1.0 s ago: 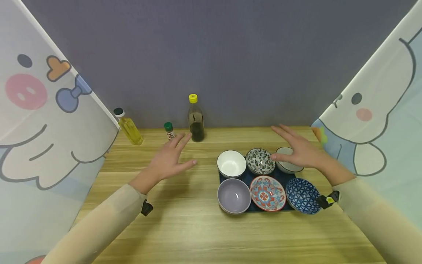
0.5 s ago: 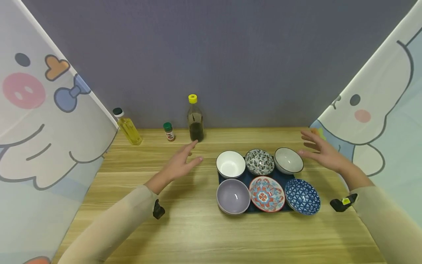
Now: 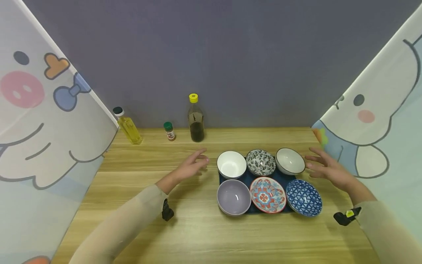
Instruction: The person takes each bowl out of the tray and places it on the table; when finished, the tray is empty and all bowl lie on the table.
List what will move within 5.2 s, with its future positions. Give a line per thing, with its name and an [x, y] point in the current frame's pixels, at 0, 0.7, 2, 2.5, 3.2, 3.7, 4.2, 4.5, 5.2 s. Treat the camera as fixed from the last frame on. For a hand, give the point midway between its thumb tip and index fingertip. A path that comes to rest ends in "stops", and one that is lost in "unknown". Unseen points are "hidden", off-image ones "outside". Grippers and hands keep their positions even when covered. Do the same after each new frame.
white bowl with dark rim: [231, 165] [231, 165] [231, 165] [231, 165] [227, 163] [214, 163] [188, 163] [171, 164] [142, 164]
black and white floral bowl: [260, 163] [260, 163] [260, 163] [260, 163] [255, 162] [251, 162] [251, 162] [249, 162] [242, 161]
cream bowl with dark rim: [290, 161] [290, 161] [288, 161] [287, 161] [283, 161] [280, 162] [280, 161] [278, 161] [271, 160]
left hand: [206, 155] [218, 162] [220, 160] [219, 159] [214, 157] [200, 157] [173, 160] [154, 162] [121, 165]
right hand: [314, 157] [310, 167] [307, 171] [307, 170] [303, 167] [299, 165] [297, 162] [296, 163] [292, 166]

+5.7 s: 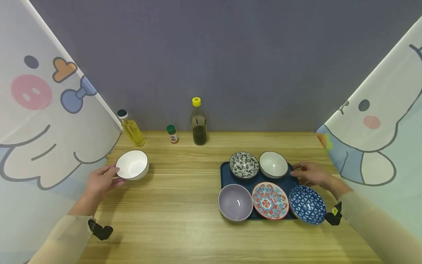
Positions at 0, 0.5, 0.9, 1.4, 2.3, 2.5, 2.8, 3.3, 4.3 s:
left hand: [111, 168] [105, 170] [104, 172] [105, 172] [100, 160] [108, 152] [137, 146] [185, 146] [230, 160]

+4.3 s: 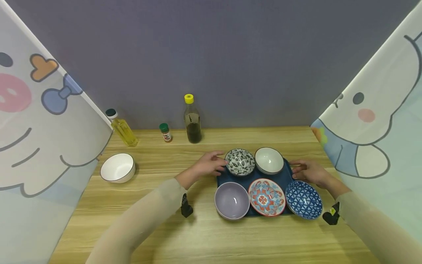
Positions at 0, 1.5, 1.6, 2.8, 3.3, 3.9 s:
black and white floral bowl: [240, 162] [240, 162] [240, 162] [239, 161] [234, 161] [216, 158]
left hand: [226, 158] [230, 160] [230, 159] [227, 157] [222, 157] [202, 155]

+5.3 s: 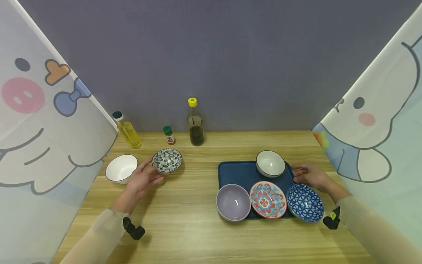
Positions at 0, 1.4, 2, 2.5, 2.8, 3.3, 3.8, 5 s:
left hand: [149, 164] [148, 172] [143, 179] [172, 155] [194, 144] [229, 150] [250, 155] [262, 161]

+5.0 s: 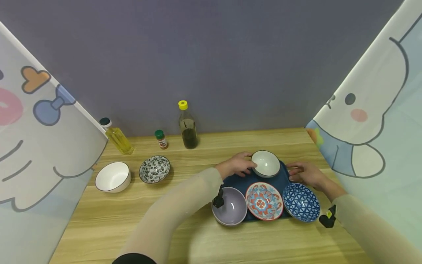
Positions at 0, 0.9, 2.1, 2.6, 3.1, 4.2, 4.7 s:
cream bowl with dark rim: [265, 164] [267, 165] [258, 161] [241, 153] [220, 155] [198, 167] [199, 169]
left hand: [257, 162] [258, 161] [247, 156] [228, 150] [205, 152] [184, 169] [184, 171]

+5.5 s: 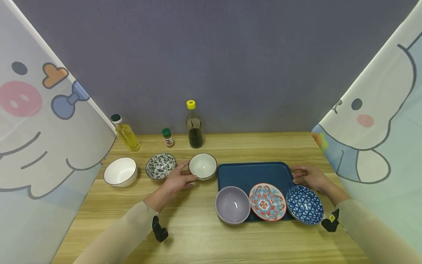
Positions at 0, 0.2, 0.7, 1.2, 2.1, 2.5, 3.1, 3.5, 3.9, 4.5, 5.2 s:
purple bowl: [233, 205] [233, 205] [233, 205] [233, 205] [233, 204] [233, 204] [233, 205] [233, 205] [232, 202] [211, 196] [198, 200]
left hand: [191, 170] [190, 170] [190, 177] [208, 196] [220, 201] [222, 204] [222, 205] [221, 202] [218, 199] [196, 195] [181, 201]

